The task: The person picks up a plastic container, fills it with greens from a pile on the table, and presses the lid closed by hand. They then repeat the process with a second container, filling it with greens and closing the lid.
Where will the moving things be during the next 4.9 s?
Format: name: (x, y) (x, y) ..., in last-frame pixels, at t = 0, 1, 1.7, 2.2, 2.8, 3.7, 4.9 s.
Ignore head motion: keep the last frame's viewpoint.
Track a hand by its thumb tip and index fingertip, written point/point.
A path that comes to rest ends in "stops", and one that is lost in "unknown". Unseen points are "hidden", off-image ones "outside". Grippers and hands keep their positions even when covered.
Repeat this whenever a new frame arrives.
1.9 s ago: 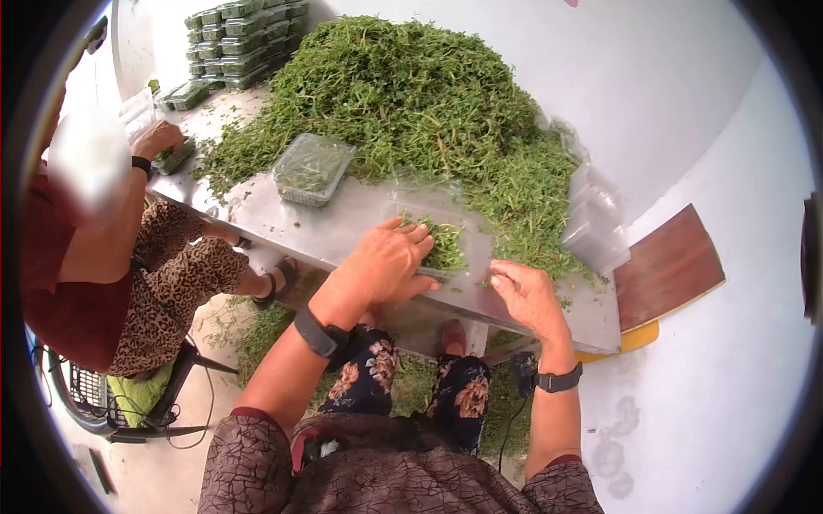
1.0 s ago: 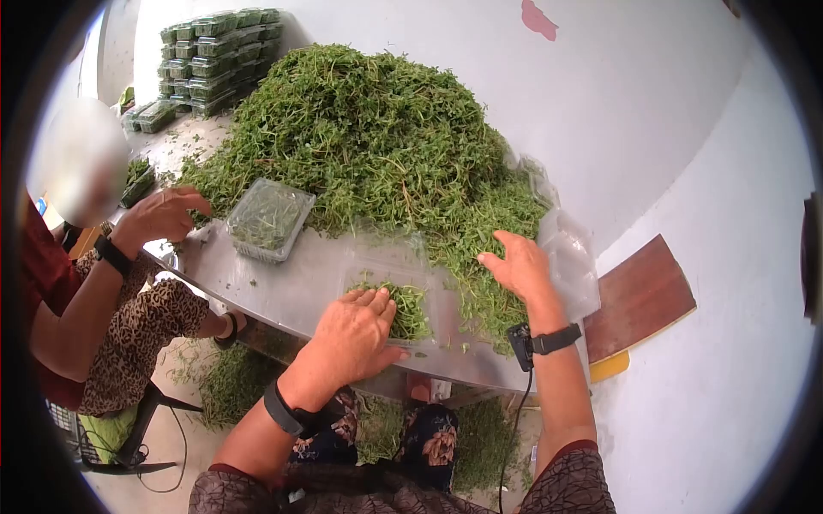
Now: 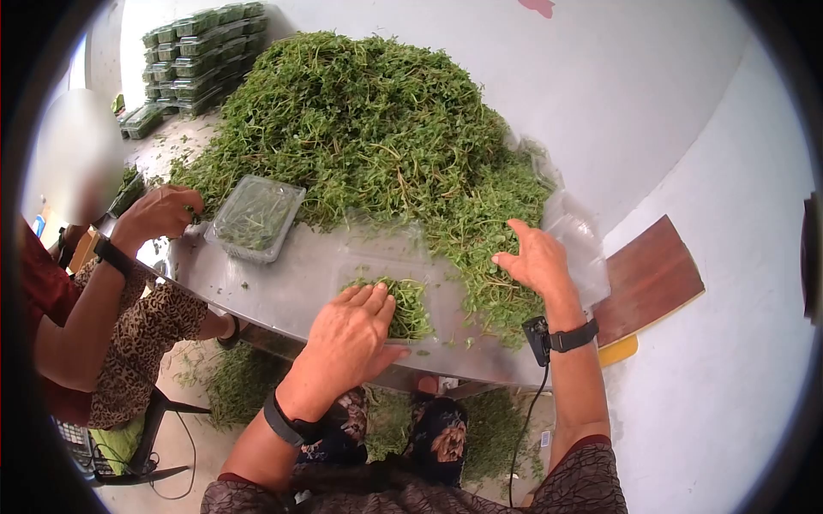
small handful of leafy greens: (504, 251) (452, 286) (391, 309) (391, 309) (391, 309) hidden hidden
left hand: (399, 354)/(388, 299) (396, 345)/(386, 300) (379, 349)/(376, 290) (384, 356)/(391, 316) (373, 358)/(374, 317) (381, 436)/(365, 429) (385, 409)/(372, 407)
right hand: (497, 258)/(511, 229) (458, 274)/(452, 269) (416, 374)/(414, 340) (411, 351)/(423, 339) (431, 348)/(434, 329) (507, 295)/(517, 286) (511, 259)/(517, 257)

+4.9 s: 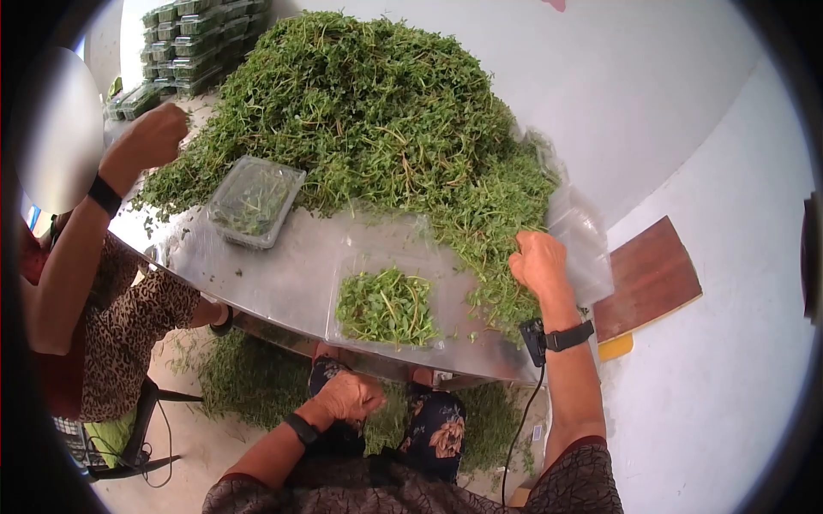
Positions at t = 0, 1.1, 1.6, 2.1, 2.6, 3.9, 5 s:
bunch of long-stemmed greens: (512, 251) (516, 266) (516, 303) (506, 318) (473, 300) (415, 388) (359, 435)
left hand: (382, 402)/(369, 400) (384, 400)/(371, 396) (379, 400)/(367, 397) (460, 395)/(463, 365) (491, 288)/(491, 265) (395, 343)/(422, 348) (318, 389)/(347, 396)
right hand: (517, 253)/(522, 250) (522, 255)/(519, 248) (540, 300)/(539, 292) (524, 311)/(523, 304) (472, 332)/(477, 305) (511, 360)/(496, 337) (510, 426)/(483, 433)

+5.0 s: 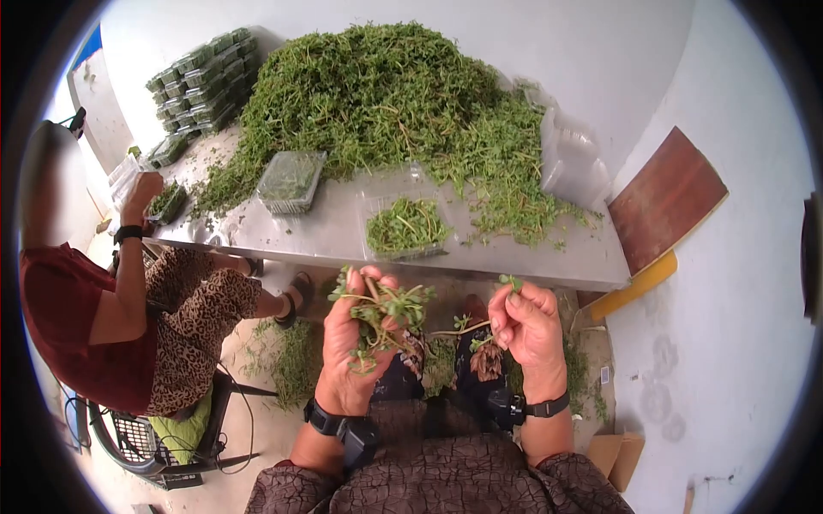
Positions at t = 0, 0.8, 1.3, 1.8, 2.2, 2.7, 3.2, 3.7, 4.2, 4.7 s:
bunch of long-stemmed greens: (382, 315) (453, 363) (441, 355) (436, 351) (440, 351) (406, 315) (414, 211) (411, 222) stops
left hand: (344, 271)/(365, 274) (467, 349)/(474, 344) (448, 335)/(453, 331) (448, 328)/(452, 327) (451, 316)/(461, 307) (416, 290)/(417, 286) (412, 199)/(416, 178) (402, 243)/(400, 207) (388, 253)/(386, 218) (405, 262)/(401, 248)
right hand: (514, 292)/(493, 304) (489, 311)/(483, 307) (473, 338)/(456, 327) (470, 323)/(461, 313) (471, 319)/(455, 306) (477, 313)/(457, 302) (477, 311)/(463, 318) (467, 312)/(463, 314) (478, 289)/(472, 288) (431, 271)/(424, 242)

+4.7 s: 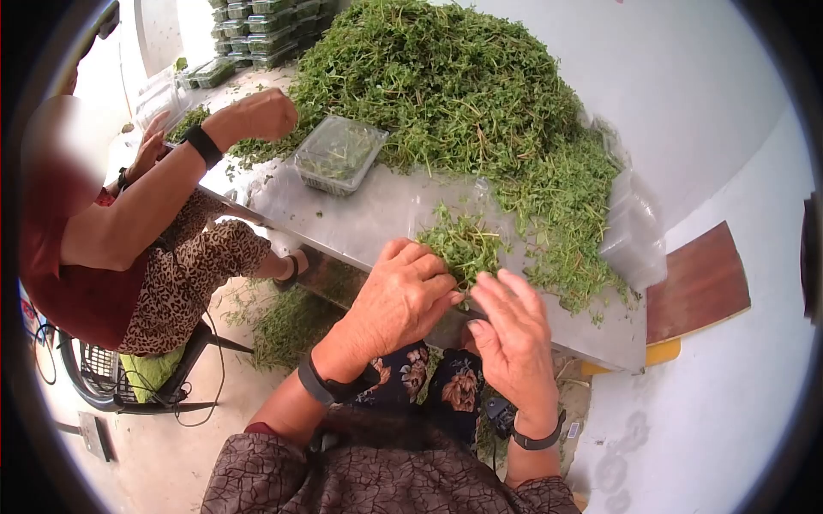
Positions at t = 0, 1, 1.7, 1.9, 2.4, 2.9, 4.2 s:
left hand: (449, 300)/(450, 284) (447, 309)/(454, 276) (463, 298)/(464, 251) (462, 291)/(465, 254) (450, 267)/(453, 258) (437, 385)/(427, 375) (421, 352)/(412, 349)
right hand: (477, 324)/(481, 292) (458, 250)/(450, 231) (475, 280)/(475, 245) (476, 279)/(473, 250) (473, 301)/(470, 280) (568, 233)/(572, 205) (586, 225)/(587, 223)

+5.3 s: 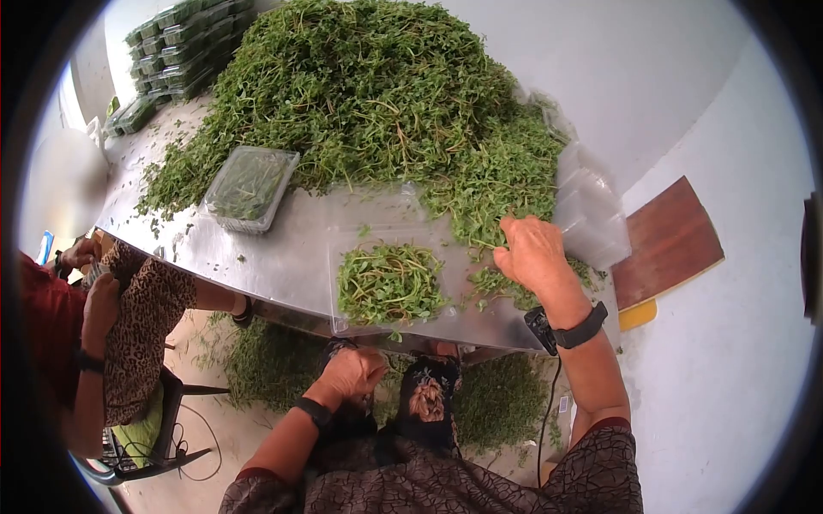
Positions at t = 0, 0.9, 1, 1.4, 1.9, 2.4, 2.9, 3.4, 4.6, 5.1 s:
few sprigs of greens: (505, 231) (545, 217) (535, 227) (482, 225) (391, 280) stops
right hand: (497, 249)/(510, 236) (558, 207)/(557, 209) (545, 214)/(545, 215) (499, 211)/(493, 205) (452, 267)/(448, 253) (400, 331)/(387, 298) (508, 247)/(514, 217) (553, 210)/(545, 202) (515, 245)/(516, 217) (514, 233)/(514, 221)

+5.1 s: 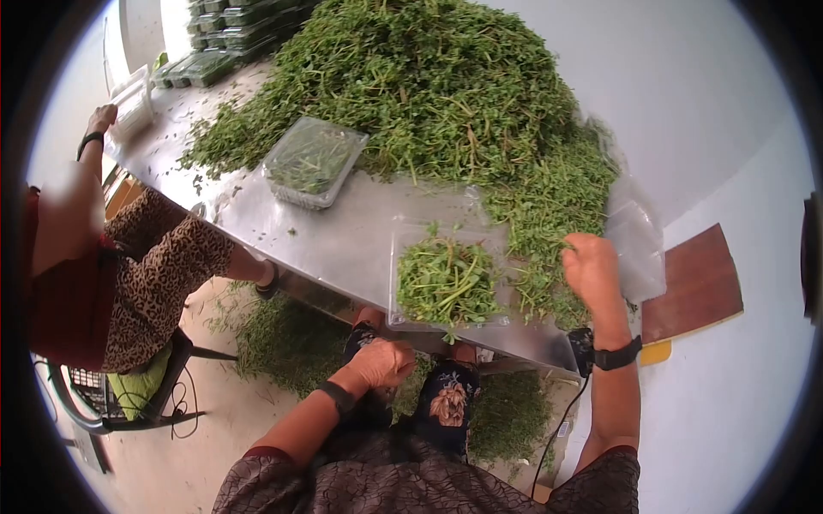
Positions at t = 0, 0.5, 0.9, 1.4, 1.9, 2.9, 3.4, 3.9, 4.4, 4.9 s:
open clear plastic clamshell container: (446, 280) (446, 280) (446, 280) (446, 280) (446, 280) (464, 285) (467, 282) (463, 286) (452, 294) (452, 294)
small handful of leafy greens: (549, 253) (529, 240) (457, 271) stops
left hand: (411, 367)/(402, 364) (414, 368)/(404, 364) (412, 367)/(402, 363) (409, 365)/(401, 362) (402, 325)/(410, 286) (418, 289)/(445, 270) (420, 287)/(443, 271) (425, 284)/(446, 268) (414, 281)/(431, 248) (427, 314)/(435, 299)
right hand: (565, 253)/(566, 242) (542, 255)/(544, 227) (503, 312)/(510, 273) (504, 330)/(515, 307) (503, 330)/(508, 318) (511, 308)/(514, 280) (509, 263)/(498, 246) (465, 292)/(476, 276) (502, 300)/(502, 268) (461, 323)/(464, 293)

